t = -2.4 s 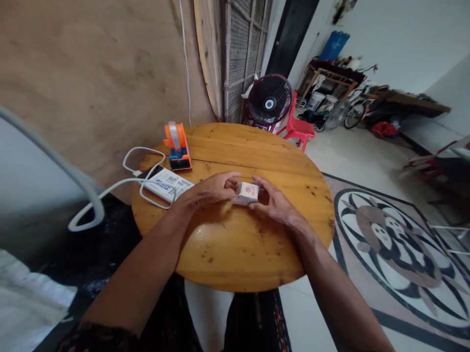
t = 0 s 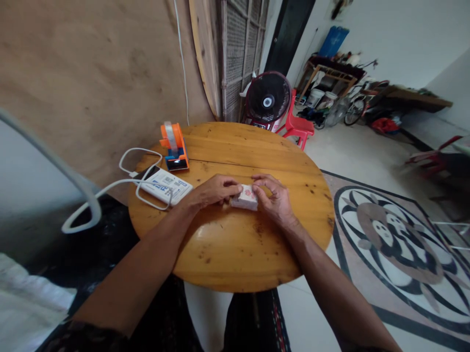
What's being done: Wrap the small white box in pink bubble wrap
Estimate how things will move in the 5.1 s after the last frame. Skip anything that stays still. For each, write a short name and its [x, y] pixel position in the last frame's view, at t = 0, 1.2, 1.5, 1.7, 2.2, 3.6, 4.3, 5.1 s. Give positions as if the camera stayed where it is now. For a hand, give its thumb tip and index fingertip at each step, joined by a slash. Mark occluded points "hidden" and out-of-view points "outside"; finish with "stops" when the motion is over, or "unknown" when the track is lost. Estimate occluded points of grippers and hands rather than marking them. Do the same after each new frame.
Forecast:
small white box with red logo: [248, 196] [250, 194] [250, 195] [250, 200] [249, 208] [241, 202] stops
pink bubble wrap sheet: [245, 198] [250, 190] [249, 188] [252, 191] [253, 194] [244, 195] [248, 189] [250, 190]
left hand: [243, 189]/[241, 194] [246, 204]/[253, 176] [249, 196]/[252, 172] [246, 185]/[252, 176] [248, 189]/[246, 192] [245, 178]/[234, 187] [234, 169]/[226, 185] [244, 179]/[238, 180]
right hand: [254, 187]/[252, 189] [261, 164]/[262, 169] [263, 160]/[263, 165] [270, 160]/[267, 165] [278, 156]/[276, 161] [248, 185]/[251, 187] [262, 172]/[265, 182] [264, 165]/[260, 168]

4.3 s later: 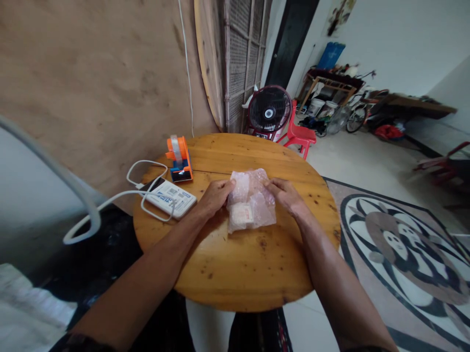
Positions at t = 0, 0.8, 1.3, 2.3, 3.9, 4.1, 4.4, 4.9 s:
pink bubble wrap sheet: [250, 200] [253, 202] [252, 201] [250, 195] [254, 204] [254, 208] [254, 209] [254, 214]
left hand: [237, 181]/[229, 196] [246, 191]/[241, 192] [241, 188]/[240, 190] [225, 175]/[223, 180] [247, 191]/[254, 198] unknown
right hand: [264, 184]/[267, 193] [266, 177]/[262, 180] [264, 177]/[261, 180] [271, 174]/[273, 181] [272, 174]/[276, 184] stops

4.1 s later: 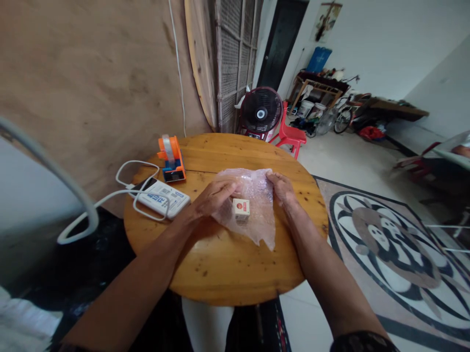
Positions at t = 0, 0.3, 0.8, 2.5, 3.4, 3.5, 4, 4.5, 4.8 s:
small white box with red logo: [241, 208] [241, 208] [241, 208] [241, 208] [242, 209] [241, 209] [270, 201] [287, 204] [289, 202]
pink bubble wrap sheet: [248, 205] [247, 207] [247, 211] [233, 214] [246, 211] [246, 212] [247, 210] [241, 214] [231, 213]
right hand: [266, 172]/[271, 182] [266, 173]/[272, 182] [265, 174]/[271, 181] [231, 202]/[227, 192] [248, 215]/[238, 200] [245, 220]/[237, 204] [274, 210]/[272, 196] [282, 205]/[281, 196] [238, 214]/[228, 216]

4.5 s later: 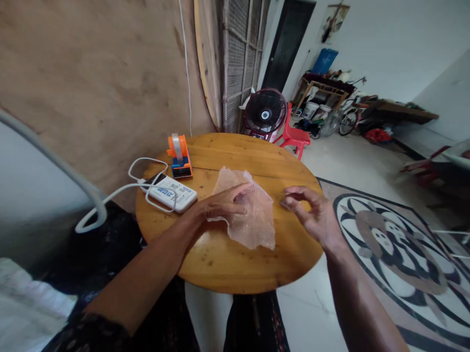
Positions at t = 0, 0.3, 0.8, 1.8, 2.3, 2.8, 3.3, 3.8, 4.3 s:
pink bubble wrap sheet: [245, 209] [235, 208] [242, 207] [244, 214] stops
left hand: [247, 213]/[255, 187] [248, 211]/[258, 199] [242, 202]/[248, 183] [240, 203]/[248, 196] [234, 186]/[234, 183] [235, 186]/[235, 182] [243, 208]/[249, 196] [247, 217]/[251, 197] [244, 218]/[247, 198]
right hand: [284, 200]/[284, 193] [242, 209]/[233, 210] [250, 188]/[247, 180] [248, 189]/[251, 179] stops

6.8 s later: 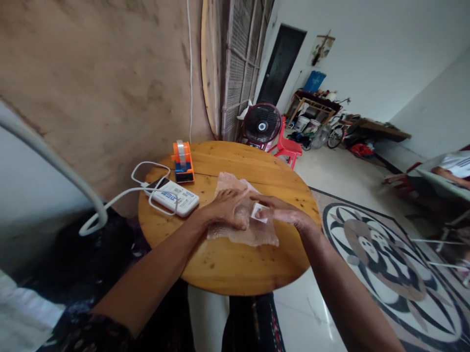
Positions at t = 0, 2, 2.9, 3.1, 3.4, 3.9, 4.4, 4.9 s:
small white box with red logo: [260, 212] [246, 200] stops
pink bubble wrap sheet: [242, 210] [243, 208] [241, 211] [242, 211] [248, 207] [252, 208] [249, 211] [250, 205]
left hand: [244, 229]/[249, 188] [239, 218]/[249, 189] [234, 218]/[246, 191] [233, 215]/[247, 189] [236, 205]/[250, 187] [250, 213]/[248, 203] [240, 229]/[241, 225] [237, 209]/[235, 212]
right hand: [256, 215]/[248, 198] [248, 208]/[246, 198] [248, 209]/[246, 199] [249, 209]/[245, 198] [251, 200]/[246, 186] [255, 190]/[248, 182] [249, 205]/[245, 194] [252, 198]/[245, 193]

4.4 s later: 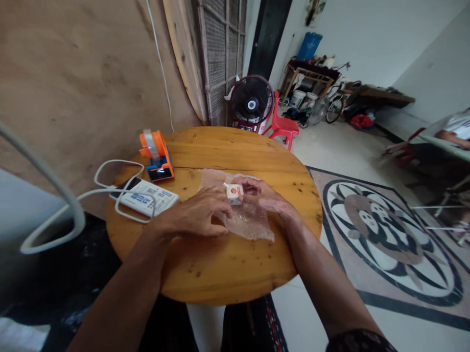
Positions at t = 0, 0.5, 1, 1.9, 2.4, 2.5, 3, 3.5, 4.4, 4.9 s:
pink bubble wrap sheet: [238, 206] [239, 199] [241, 192] [242, 194] [243, 192] [242, 192] [240, 190] [240, 193] [242, 197] [244, 200]
left hand: [228, 229]/[229, 223] [222, 207]/[220, 210] [228, 191]/[223, 195] [233, 188]/[226, 192] [231, 187]/[225, 191] [231, 187]/[224, 191] [228, 187]/[221, 190] [228, 187]/[221, 190] [233, 194]/[236, 180] [235, 195]/[237, 184]
right hand: [237, 199]/[233, 186] [240, 191]/[234, 184] [251, 175]/[240, 165] [251, 189]/[253, 191] [245, 185]/[254, 189] [245, 185]/[254, 189] [247, 184]/[247, 184] [245, 195]/[244, 192] [248, 197]/[246, 196] [240, 196]/[244, 195]

